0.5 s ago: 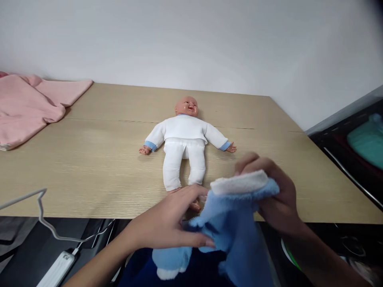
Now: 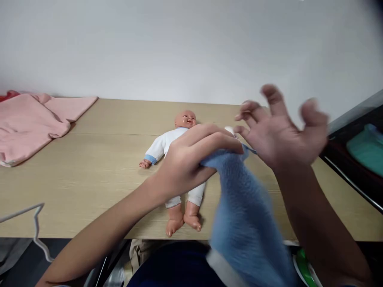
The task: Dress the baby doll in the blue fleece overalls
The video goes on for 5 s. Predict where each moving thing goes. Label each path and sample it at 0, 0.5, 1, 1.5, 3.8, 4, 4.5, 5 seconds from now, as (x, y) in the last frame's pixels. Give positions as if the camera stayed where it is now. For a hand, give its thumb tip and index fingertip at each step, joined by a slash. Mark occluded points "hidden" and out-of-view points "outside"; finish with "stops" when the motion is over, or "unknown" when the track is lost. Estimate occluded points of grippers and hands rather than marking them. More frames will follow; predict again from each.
blue fleece overalls: (245, 215) (207, 169) (189, 150) (187, 144) (190, 133) (191, 128) (196, 127) (194, 128)
left hand: (222, 158)/(240, 162) (212, 186)/(221, 179) (190, 142)/(198, 121) (188, 133)/(187, 127) (173, 131)/(175, 136) (171, 123)/(171, 130) (188, 137)/(195, 132) (191, 113)/(193, 123)
right hand: (306, 106)/(258, 96) (211, 144)/(206, 150) (198, 121)/(204, 121) (203, 138)/(198, 134) (191, 121)/(186, 120) (197, 110)/(188, 117) (199, 107)/(192, 111) (199, 131)/(189, 126)

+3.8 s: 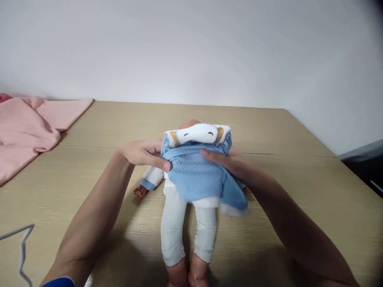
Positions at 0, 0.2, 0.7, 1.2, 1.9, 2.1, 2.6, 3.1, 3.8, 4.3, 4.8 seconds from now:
blue fleece overalls: (197, 167) (199, 161) (206, 156) (204, 162) (208, 156) (212, 172) outside (184, 283) (189, 250) (183, 236) (203, 274)
left hand: (172, 170)/(176, 171) (170, 160)/(171, 162) (195, 178)/(203, 161) (200, 145)/(202, 151) (200, 167)/(198, 150) (198, 180)/(181, 193) outside/(152, 244) (170, 282)/(170, 255) (162, 261)/(165, 254) (156, 248)/(157, 226) (184, 257)/(190, 206)
right hand: (199, 151)/(192, 143) (209, 135)/(195, 138) (211, 129)/(200, 129) (213, 173)/(195, 153) (202, 162)/(199, 135) (208, 172)/(199, 157) outside unknown

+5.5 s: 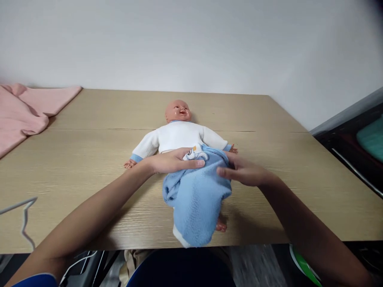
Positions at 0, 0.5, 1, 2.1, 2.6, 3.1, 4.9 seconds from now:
blue fleece overalls: (197, 190) (197, 194) (197, 177) (205, 187) (211, 199) (207, 201) (201, 187)
left hand: (208, 164)/(209, 166) (187, 202)/(197, 188) (196, 177)/(203, 177) (200, 189)/(207, 180) (203, 198)/(208, 173) (206, 201)/(215, 171) (211, 191)/(205, 188)
right hand: (215, 170)/(202, 164) (219, 173)/(203, 166) (217, 172)/(205, 162) (219, 187)/(221, 177) (227, 209)/(227, 200) (214, 215)/(219, 203) (219, 194)/(214, 188)

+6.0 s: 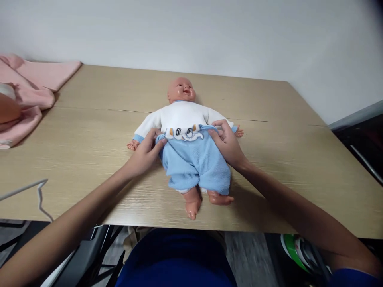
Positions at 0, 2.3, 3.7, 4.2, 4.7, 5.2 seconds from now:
blue fleece overalls: (194, 159) (193, 153) (193, 155) (189, 153) (184, 146) (182, 141)
baby doll in white clothes: (187, 132) (192, 132) (191, 136) (194, 139) (191, 139) (192, 135)
left hand: (169, 138)/(164, 142) (166, 129)/(167, 132) (159, 121)/(156, 123) (161, 122)/(161, 126) (160, 126)/(158, 127) (157, 132)/(156, 131)
right hand: (207, 129)/(210, 129) (218, 124)/(206, 128) (221, 113)/(221, 112) (159, 126)/(148, 124) (154, 132)/(155, 129) (170, 106)/(159, 107)

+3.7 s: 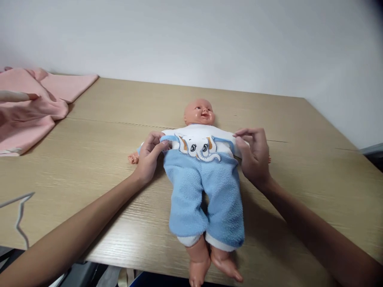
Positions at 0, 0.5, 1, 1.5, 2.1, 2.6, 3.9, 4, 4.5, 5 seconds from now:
blue fleece overalls: (205, 183) (201, 182) (194, 173) (193, 168) (196, 172) (195, 180) (195, 176) (196, 176) (194, 174) (193, 173)
baby doll in white clothes: (202, 158) (202, 158) (199, 158) (199, 152) (200, 154) (197, 158) (197, 153) stops
left hand: (167, 141)/(165, 143) (171, 144)/(169, 147) (168, 147)/(167, 147) (166, 154)/(164, 153) (157, 141)/(153, 147) (170, 119)/(166, 121) (161, 145)/(164, 132) (156, 144)/(154, 136) (151, 147)/(146, 140) (157, 141)/(157, 132)
right hand: (238, 137)/(237, 135) (167, 144)/(155, 142) (161, 151)/(162, 147) (180, 124)/(169, 125) (185, 122)/(176, 121) (172, 131)/(172, 139) (186, 117)/(187, 118) (192, 117)/(192, 119) (184, 121)/(191, 123) (213, 146)/(218, 149)

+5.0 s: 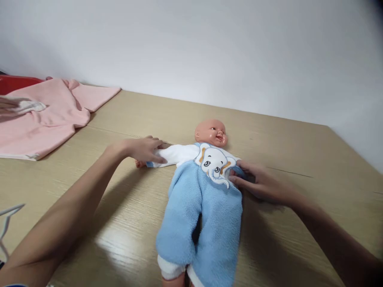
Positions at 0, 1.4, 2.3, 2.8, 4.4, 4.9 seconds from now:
blue fleece overalls: (202, 203) (200, 211) (199, 211) (202, 210) (198, 210) (198, 209)
left hand: (167, 161)/(168, 150) (194, 145)/(196, 154) (240, 173)/(237, 172) (245, 179)/(239, 187) (234, 156)/(233, 153) (224, 152)/(229, 151)
right hand: (227, 177)/(231, 178) (242, 179)/(244, 179) (266, 187)/(269, 172) (241, 169)/(247, 161) (229, 155)/(228, 158) (225, 155)/(221, 148)

